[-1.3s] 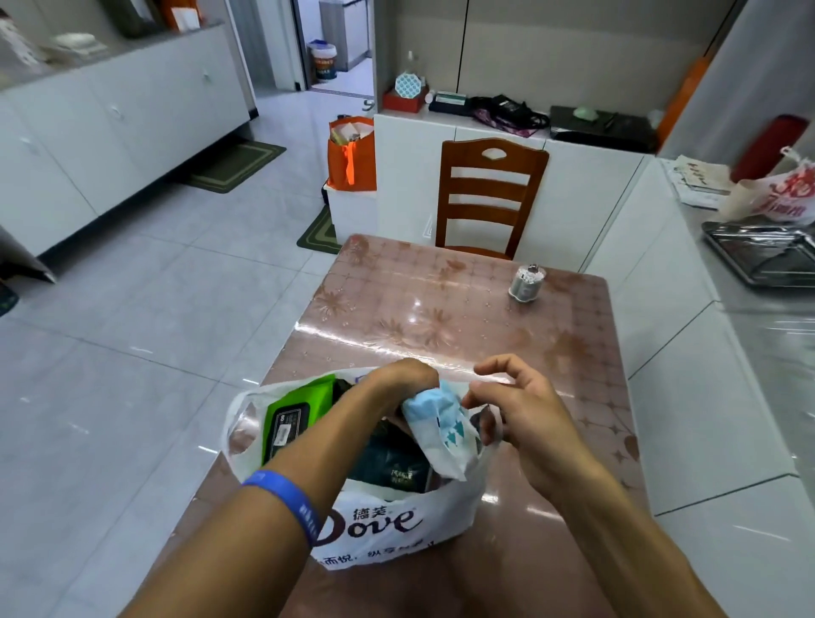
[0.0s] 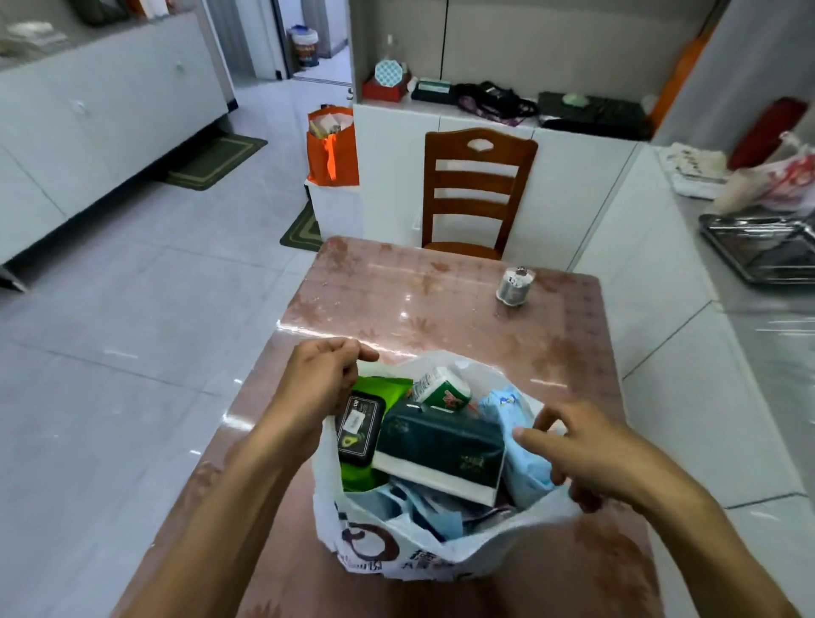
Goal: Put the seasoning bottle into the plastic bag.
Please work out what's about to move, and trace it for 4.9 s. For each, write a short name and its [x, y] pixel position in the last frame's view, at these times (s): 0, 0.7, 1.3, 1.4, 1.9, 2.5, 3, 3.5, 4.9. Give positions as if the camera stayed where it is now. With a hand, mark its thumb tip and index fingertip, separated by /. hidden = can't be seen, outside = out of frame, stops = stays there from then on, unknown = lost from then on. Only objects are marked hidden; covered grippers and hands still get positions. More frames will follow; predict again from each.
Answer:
pale green seasoning bottle: [514, 285] [515, 282] [500, 315] [495, 329] [522, 331] [339, 433] [378, 487] [403, 475] [406, 382]
white Dove plastic bag: [439, 484] [474, 376] [468, 409] [467, 413] [448, 449] [370, 494] [393, 512] [417, 506] [444, 395]
left hand: [357, 343]/[380, 358] [389, 260]/[424, 310] [395, 293]/[437, 318] [396, 294]/[439, 316] [350, 321]/[370, 338] [289, 359]/[316, 354] [298, 377]/[324, 366] [345, 392]/[361, 381] [390, 290]/[392, 264]
right hand: [517, 417]/[537, 429] [506, 291]/[525, 250] [493, 321]/[495, 308] [488, 335]/[493, 325] [530, 341]/[506, 330] [332, 457]/[348, 407] [358, 477]/[386, 444] [414, 496]/[442, 493] [568, 340]/[561, 338]

